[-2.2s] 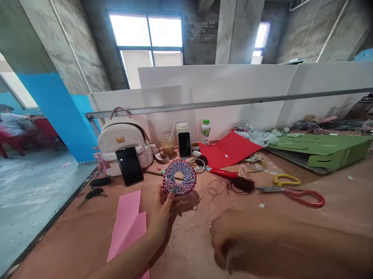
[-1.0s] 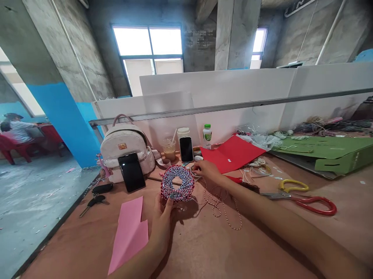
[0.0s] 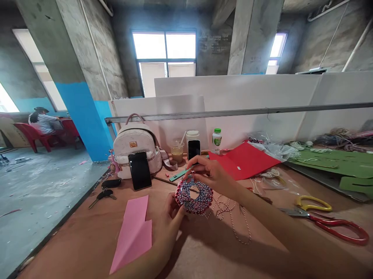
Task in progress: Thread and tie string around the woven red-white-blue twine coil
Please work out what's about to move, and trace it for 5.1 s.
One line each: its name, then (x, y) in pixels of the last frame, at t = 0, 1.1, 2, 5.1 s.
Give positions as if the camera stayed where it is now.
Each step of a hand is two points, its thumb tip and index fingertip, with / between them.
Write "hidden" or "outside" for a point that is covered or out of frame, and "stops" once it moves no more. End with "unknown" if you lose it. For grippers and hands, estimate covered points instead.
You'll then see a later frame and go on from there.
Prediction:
woven red-white-blue twine coil: (194, 195) (199, 197) (203, 206) (199, 201)
red-and-white twisted string: (226, 209) (233, 212) (236, 214) (226, 227)
left hand: (187, 201)/(185, 197) (190, 205)/(189, 196) (192, 209)/(192, 198) (185, 204)/(187, 193)
right hand: (190, 175)/(189, 170) (187, 194)/(183, 182) (188, 184)/(181, 183) (208, 176)/(200, 186)

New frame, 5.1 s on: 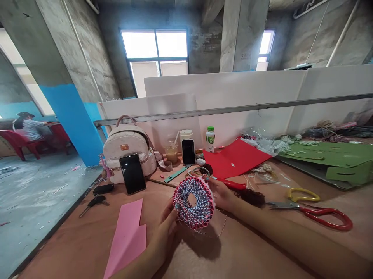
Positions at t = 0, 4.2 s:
woven red-white-blue twine coil: (194, 202) (189, 218)
red-and-white twisted string: (220, 226) (203, 184)
left hand: (179, 206)/(181, 195) (174, 197)/(185, 199)
right hand: (202, 176)/(194, 187) (198, 178)/(200, 181)

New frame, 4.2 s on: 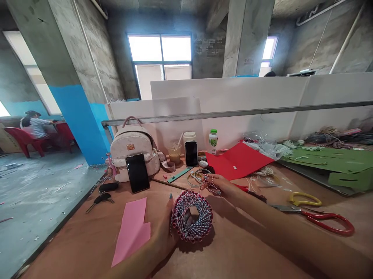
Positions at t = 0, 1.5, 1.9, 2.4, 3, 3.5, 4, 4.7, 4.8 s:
woven red-white-blue twine coil: (192, 216) (204, 205) (195, 220) (218, 239) (219, 249) (219, 254) (213, 266) (205, 278) outside
red-and-white twisted string: (206, 184) (213, 171) (212, 174) (209, 190) (213, 186) (220, 181) (225, 198) (224, 221) (220, 220)
left hand: (178, 196)/(188, 199) (195, 211)/(195, 200) (183, 201)/(186, 196) (203, 233)/(206, 217) (195, 216)/(199, 212) (222, 204)/(218, 221) (192, 192)/(184, 220) (182, 202)/(183, 224) (179, 201)/(178, 228)
right hand: (202, 178)/(203, 182) (211, 164)/(210, 169) (211, 169)/(208, 172) (204, 182)/(203, 189) (208, 178)/(202, 185) (210, 156)/(203, 163) (232, 186)/(229, 188) (219, 184)/(220, 191) (215, 184)/(216, 189)

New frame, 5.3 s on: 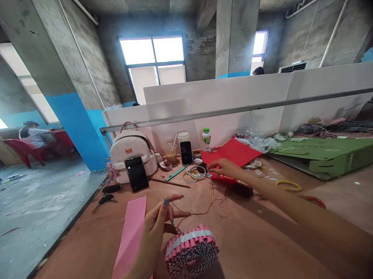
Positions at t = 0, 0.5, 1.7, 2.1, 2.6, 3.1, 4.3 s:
woven red-white-blue twine coil: (191, 251) (192, 249) (191, 242) (191, 243) (191, 245) (190, 245) (192, 241)
red-and-white twisted string: (210, 205) (212, 204) (214, 201) (214, 202) (206, 198) (213, 200) (188, 207)
left hand: (169, 197)/(170, 221) (177, 193)/(178, 217) (180, 199)/(181, 223) (181, 201)/(181, 224) (178, 205)/(182, 226) (173, 204)/(182, 224) (176, 197)/(187, 205)
right hand: (211, 170)/(209, 171) (213, 180)/(212, 179) (213, 187)/(214, 185) (208, 185)/(209, 184) (203, 167)/(203, 171) (230, 167)/(229, 169) (193, 208)/(194, 206)

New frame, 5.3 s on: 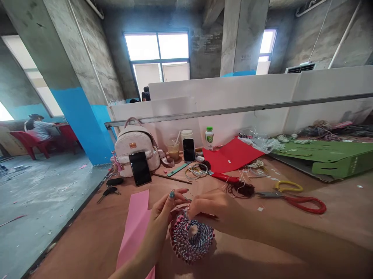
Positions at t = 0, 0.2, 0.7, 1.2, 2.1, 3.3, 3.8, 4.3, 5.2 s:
red-and-white twisted string: (184, 208) (186, 206) (186, 205) (183, 207) (183, 207) (202, 204) (212, 203) (218, 201) (188, 205)
left hand: (175, 192)/(186, 202) (175, 192)/(185, 202) (175, 193)/(184, 202) (176, 196)/(186, 204) (176, 197)/(186, 211) (177, 200)/(186, 217) (179, 200)/(187, 217) (179, 202)/(187, 218) (184, 205)/(188, 213)
right hand: (190, 219)/(191, 224) (192, 222)/(194, 229) (192, 226)/(193, 230) (187, 232)/(188, 230) (185, 212)/(188, 209) (195, 184)/(190, 190) (234, 181)/(233, 182) unknown

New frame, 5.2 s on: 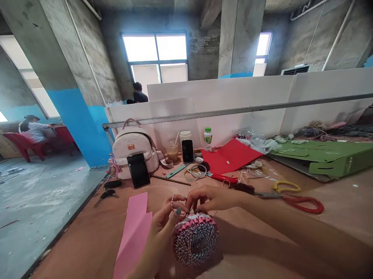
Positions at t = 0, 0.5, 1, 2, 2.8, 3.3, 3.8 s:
red-and-white twisted string: (188, 208) (196, 193) (205, 185) (193, 208) (200, 205) stops
left hand: (184, 208)/(188, 216) (193, 219)/(192, 203) (195, 226)/(196, 212) (192, 219)/(194, 202) (192, 219)/(193, 202) (192, 219)/(192, 201) (191, 219)/(192, 199)
right hand: (197, 212)/(187, 216) (199, 170)/(199, 170) (216, 138)/(217, 142) (198, 206)/(192, 207) (210, 190)/(200, 187) (206, 191)/(208, 193) (192, 197)/(190, 199)

